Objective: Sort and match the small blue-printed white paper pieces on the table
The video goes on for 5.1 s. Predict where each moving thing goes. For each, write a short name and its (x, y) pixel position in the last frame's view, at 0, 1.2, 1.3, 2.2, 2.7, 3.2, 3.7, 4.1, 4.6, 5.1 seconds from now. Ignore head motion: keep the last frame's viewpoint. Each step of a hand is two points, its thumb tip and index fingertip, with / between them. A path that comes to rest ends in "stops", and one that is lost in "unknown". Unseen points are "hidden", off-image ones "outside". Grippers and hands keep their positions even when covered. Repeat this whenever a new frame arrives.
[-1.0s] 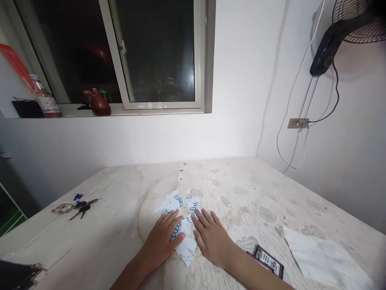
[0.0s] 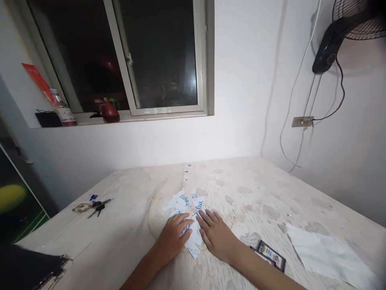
small stack of blue-printed paper pieces: hidden hidden hidden hidden hidden (188, 231) (190, 228) (190, 223) (193, 221) (200, 225)
left hand: (189, 229)/(193, 222) (188, 223)/(191, 218) (189, 223)/(193, 218) (198, 239)/(194, 235) (192, 223)/(194, 228) (191, 218)/(194, 220) (188, 225)/(196, 221) (196, 222)/(193, 218) (196, 221)/(196, 228) (202, 230)/(206, 233)
right hand: (200, 230)/(194, 217) (203, 229)/(201, 214) (204, 227)/(202, 212) (210, 225)/(209, 230) (209, 230)/(203, 216) (211, 230)/(203, 212) (212, 228)/(201, 209) (213, 222)/(205, 226) (204, 220)/(200, 211) (202, 222)/(201, 219)

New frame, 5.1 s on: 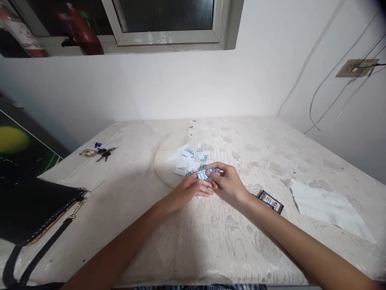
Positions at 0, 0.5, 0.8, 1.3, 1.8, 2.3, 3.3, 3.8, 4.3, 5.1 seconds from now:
small stack of blue-printed paper pieces: (203, 175) (204, 177) (204, 177) (204, 178) (204, 178) (205, 178) (201, 174) (186, 162) (186, 162) (203, 173)
blue-printed white paper piece: hidden hidden hidden hidden hidden hidden hidden (200, 182) (202, 182) (206, 173)
left hand: (205, 179)/(209, 181) (207, 181)/(212, 183) (208, 183)/(212, 181) (207, 182)/(212, 181) (206, 179)/(209, 183) (205, 178)/(207, 185) (198, 171)/(200, 180) (184, 162)/(186, 170) (185, 162)/(186, 171) (202, 174)/(199, 181)
right hand: (206, 172)/(205, 170) (205, 173)/(203, 173) (205, 173)/(205, 173) (205, 175)/(208, 175) (204, 176)/(201, 175) (204, 177)/(201, 175) (205, 174)/(202, 169) (204, 190)/(205, 192) (209, 182)/(212, 187) (209, 174)/(214, 181)

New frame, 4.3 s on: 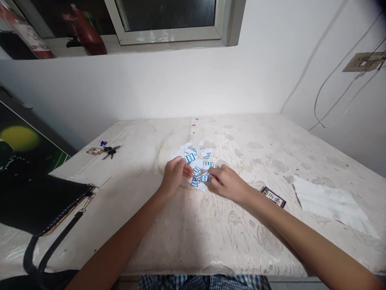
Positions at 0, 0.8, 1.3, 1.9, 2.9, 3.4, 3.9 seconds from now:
small stack of blue-printed paper pieces: (189, 159) (206, 169) (205, 169) (205, 170) (198, 164) (190, 158) (188, 158)
blue-printed white paper piece: (204, 178) (208, 169) hidden hidden hidden hidden hidden
left hand: (188, 158)/(189, 167) (205, 170)/(202, 177) (204, 170)/(203, 177) (205, 170)/(205, 176) (199, 162)/(197, 171) (195, 159)/(193, 166) (189, 158)/(188, 164)
right hand: (212, 178)/(215, 183) (212, 170)/(216, 177) (214, 166)/(211, 168) (215, 163)/(211, 158) (222, 178)/(213, 175) (222, 185)/(212, 170) (226, 179)/(214, 168)

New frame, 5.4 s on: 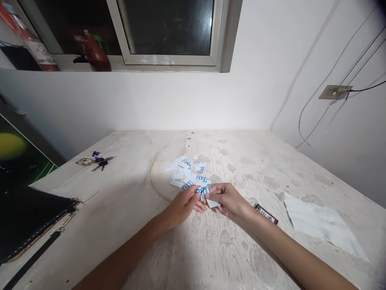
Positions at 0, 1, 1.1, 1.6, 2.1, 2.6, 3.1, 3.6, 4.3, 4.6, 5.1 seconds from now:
small stack of blue-printed paper pieces: (203, 192) (202, 185) (201, 184) (203, 190) (209, 200) (203, 191) (201, 190) (202, 191) (205, 199) (205, 194) (203, 191)
blue-printed white paper piece: (212, 202) (215, 196) (215, 191) (216, 187) (219, 192) hidden hidden hidden hidden hidden hidden
left hand: (202, 192)/(205, 198) (203, 187)/(204, 190) (201, 184)/(202, 190) (205, 190)/(205, 194) (205, 197)/(208, 204) (206, 193)/(207, 192) (203, 194)/(207, 190) (202, 191)/(205, 191) (211, 204)/(216, 203) (202, 196)/(206, 199) (198, 192)/(198, 196)
right hand: (205, 196)/(208, 199) (210, 187)/(212, 185) (212, 185)/(212, 182) (212, 185)/(210, 187) (210, 188)/(208, 191) (210, 200)/(208, 201) (207, 198)/(203, 203) (216, 194)/(202, 189) (209, 201)/(197, 188) (211, 193)/(201, 187) (212, 194)/(198, 187)

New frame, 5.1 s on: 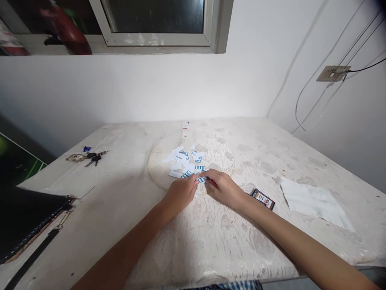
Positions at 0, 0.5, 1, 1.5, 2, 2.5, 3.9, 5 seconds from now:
small stack of blue-printed paper pieces: (201, 180) (201, 180) (201, 182) (202, 180) (194, 170) (194, 169) (205, 180) (184, 169)
left hand: (196, 182)/(196, 185) (198, 183)/(199, 183) (200, 184)/(200, 186) (198, 182)/(194, 186) (190, 172)/(189, 174) (192, 172)/(190, 177) (206, 184)/(203, 188) (187, 172)/(189, 179)
right hand: (210, 182)/(196, 177) (210, 183)/(197, 176) (211, 185)/(197, 178) (214, 180)/(202, 170) (208, 180)/(200, 173) (206, 176)/(205, 176) (213, 176)/(209, 173) (209, 174)/(204, 167)

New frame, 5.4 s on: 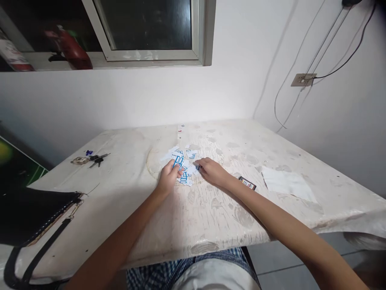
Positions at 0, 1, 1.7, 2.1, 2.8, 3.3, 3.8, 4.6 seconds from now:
small stack of blue-printed paper pieces: (179, 162) (183, 165) (184, 164) (184, 164) (197, 177) (196, 176) (185, 165) (186, 168)
blue-printed white paper piece: (197, 167) hidden (201, 175) (201, 172) (201, 173) hidden hidden hidden
blue-printed white paper piece: hidden hidden hidden hidden hidden hidden (197, 178) (200, 167)
left hand: (181, 163)/(181, 168) (184, 167)/(184, 171) (185, 167)/(184, 171) (186, 166)/(184, 171) (198, 177)/(200, 180) (194, 179)/(192, 178) (184, 170)/(180, 169) (185, 171)/(184, 171)
right hand: (201, 168)/(194, 164) (198, 184)/(189, 173) (205, 179)/(195, 178) (205, 170)/(199, 172) (203, 173)/(200, 173) (205, 166)/(195, 167) (199, 184)/(191, 174) (201, 166)/(200, 170)

